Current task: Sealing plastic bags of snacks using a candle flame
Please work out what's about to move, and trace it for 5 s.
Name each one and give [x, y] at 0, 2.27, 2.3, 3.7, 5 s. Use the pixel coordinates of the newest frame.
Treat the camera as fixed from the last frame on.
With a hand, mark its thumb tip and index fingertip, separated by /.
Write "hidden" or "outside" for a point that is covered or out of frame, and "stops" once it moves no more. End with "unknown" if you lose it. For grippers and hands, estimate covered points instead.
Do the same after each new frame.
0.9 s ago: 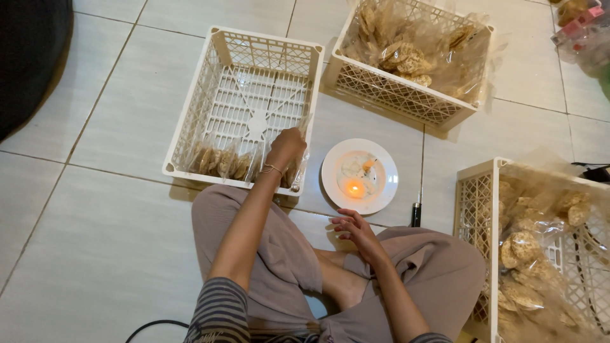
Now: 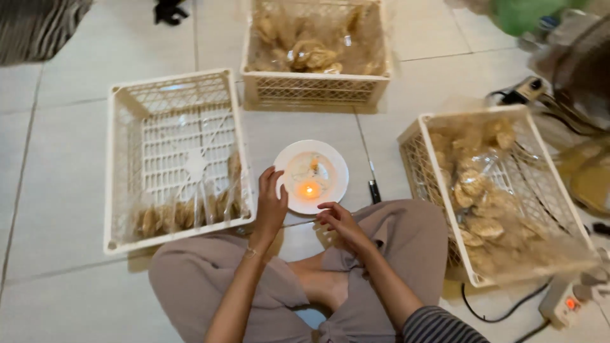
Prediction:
clear plastic bag of round crackers: hidden [487, 220] [487, 219] [495, 208] [330, 232]
left hand: [281, 188]/[283, 172] [302, 210]/[309, 204] [302, 210]/[309, 204] [306, 215]/[315, 208] [337, 244]/[328, 210]
right hand: [320, 214]/[319, 206] [462, 209]/[479, 203] [462, 209]/[480, 202] [507, 213]/[519, 200] [335, 219]/[335, 214]

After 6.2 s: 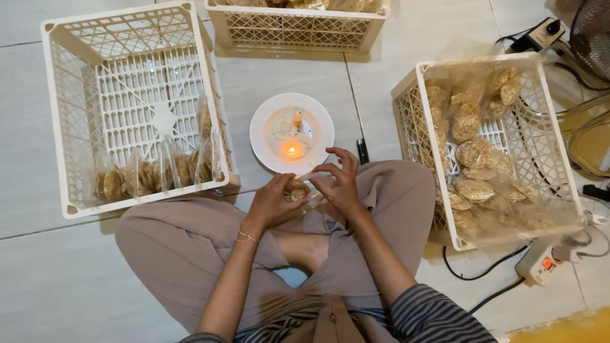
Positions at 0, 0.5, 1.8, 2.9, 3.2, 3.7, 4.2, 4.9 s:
left hand: [307, 203]/[296, 176] [305, 203]/[296, 176] [282, 167]/[279, 166] stops
right hand: [309, 178]/[314, 171] [320, 165]/[324, 156] [314, 168]/[321, 163] [310, 172]/[313, 168] [310, 175]/[310, 169] [317, 171]/[318, 165] [305, 183]/[308, 178] [310, 180]/[317, 177]

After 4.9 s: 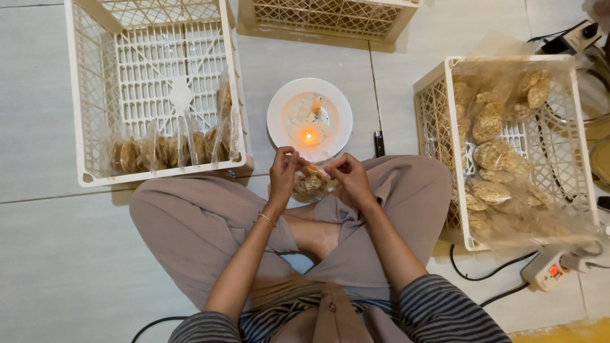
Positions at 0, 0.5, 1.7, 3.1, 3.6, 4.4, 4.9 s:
left hand: [295, 151]/[296, 152] [297, 151]/[298, 152] [300, 151]/[300, 149] [301, 159]/[302, 156] [305, 162]/[306, 159] [317, 159]/[314, 165] [317, 158]/[316, 166]
right hand: [324, 168]/[331, 166] [332, 158]/[333, 155] [343, 152]/[343, 141] [335, 158]/[335, 154] stops

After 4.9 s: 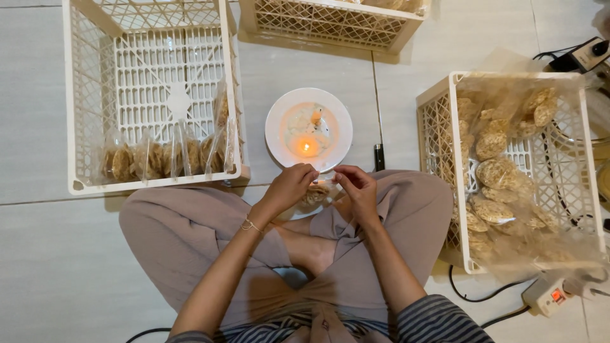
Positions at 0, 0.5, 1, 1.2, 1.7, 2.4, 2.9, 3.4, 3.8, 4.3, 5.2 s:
left hand: [316, 174]/[315, 181] [315, 174]/[318, 180] [316, 175]/[317, 183] [321, 172]/[323, 179] [317, 174]/[317, 181] [323, 175]/[326, 181] [327, 173]/[329, 179] [324, 179]/[321, 184] [324, 185]/[321, 182] [319, 181]/[321, 180] [302, 171]/[297, 161]
right hand: [336, 173]/[336, 167] [335, 175]/[336, 166] [332, 179]/[336, 166] [328, 182]/[332, 169] [330, 181]/[334, 169] [331, 181]/[333, 170] [331, 182]/[332, 171] [323, 187]/[324, 186] [328, 181]/[328, 179] [330, 178]/[330, 174] [337, 167]/[332, 167]

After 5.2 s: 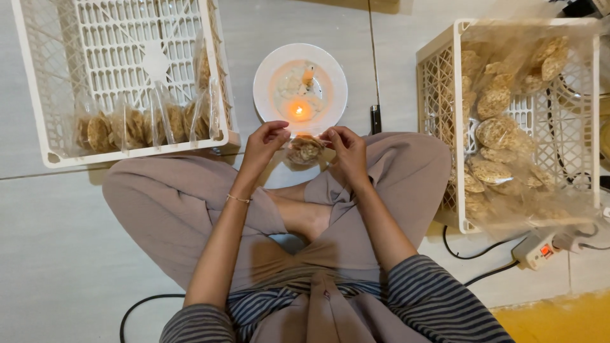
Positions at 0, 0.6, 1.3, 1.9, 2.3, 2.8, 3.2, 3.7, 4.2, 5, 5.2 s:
clear plastic bag of round crackers: [305, 151] [303, 152] [304, 154] [304, 156] [303, 156] [302, 153] [302, 152] [294, 153] [295, 157] stops
left hand: [293, 134]/[288, 124] [286, 132]/[285, 131] [283, 133]/[284, 138] [283, 132]/[285, 131] [286, 132]/[286, 132] [286, 131]/[286, 131] [284, 132]/[284, 131] [275, 130]/[276, 132] [272, 133]/[272, 135] [267, 133]/[268, 137] [267, 133]/[267, 137]
right hand: [330, 129]/[325, 129] [328, 130]/[323, 131] [330, 129]/[327, 129] [328, 129]/[325, 129] [327, 129]/[323, 129] [328, 126]/[325, 128] [326, 126]/[325, 127] [315, 123]/[314, 123] [310, 122]/[310, 124] [305, 123]/[307, 124] [304, 124]/[307, 125]

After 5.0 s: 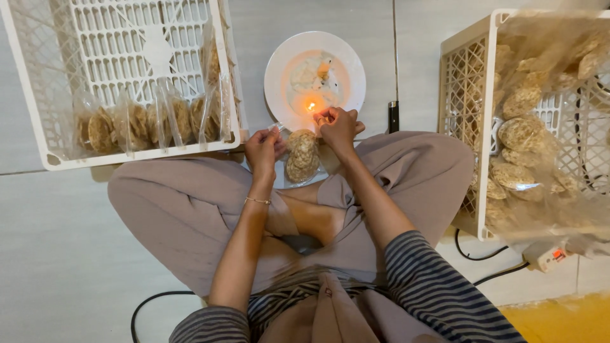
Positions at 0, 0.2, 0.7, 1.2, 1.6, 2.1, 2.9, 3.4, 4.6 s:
left hand: [276, 128]/[276, 132] [275, 128]/[275, 132] [275, 129]/[275, 133] [275, 129]/[275, 134] [276, 129]/[275, 133] [277, 127]/[278, 132] [280, 124]/[281, 127] [282, 122]/[283, 125] [288, 127]/[289, 131]
right hand: [316, 118]/[319, 119] [315, 118]/[318, 119] [315, 119]/[318, 120] [315, 119]/[318, 119] [315, 119]/[318, 119] [318, 120]/[318, 119] [321, 119]/[322, 119] [325, 119]/[325, 119] [333, 122]/[332, 125]

